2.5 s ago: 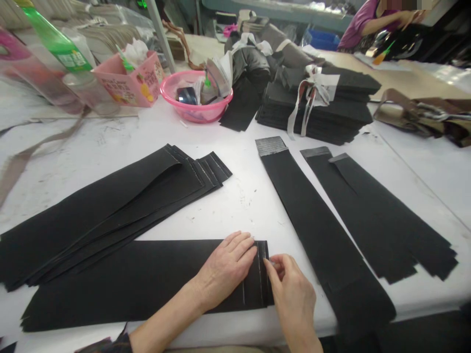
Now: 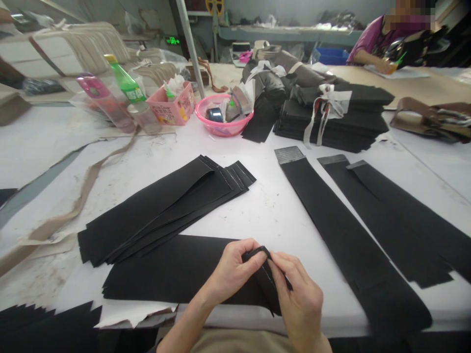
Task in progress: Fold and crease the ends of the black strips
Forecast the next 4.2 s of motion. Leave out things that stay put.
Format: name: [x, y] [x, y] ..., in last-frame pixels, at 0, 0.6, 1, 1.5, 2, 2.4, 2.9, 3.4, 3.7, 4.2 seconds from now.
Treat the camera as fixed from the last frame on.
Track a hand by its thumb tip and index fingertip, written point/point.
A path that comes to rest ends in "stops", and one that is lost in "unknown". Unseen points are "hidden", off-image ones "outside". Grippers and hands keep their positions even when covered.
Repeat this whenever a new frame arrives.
right hand: [275, 266]/[269, 256] [274, 260]/[269, 256] [276, 256]/[271, 256] [277, 251]/[272, 253] stops

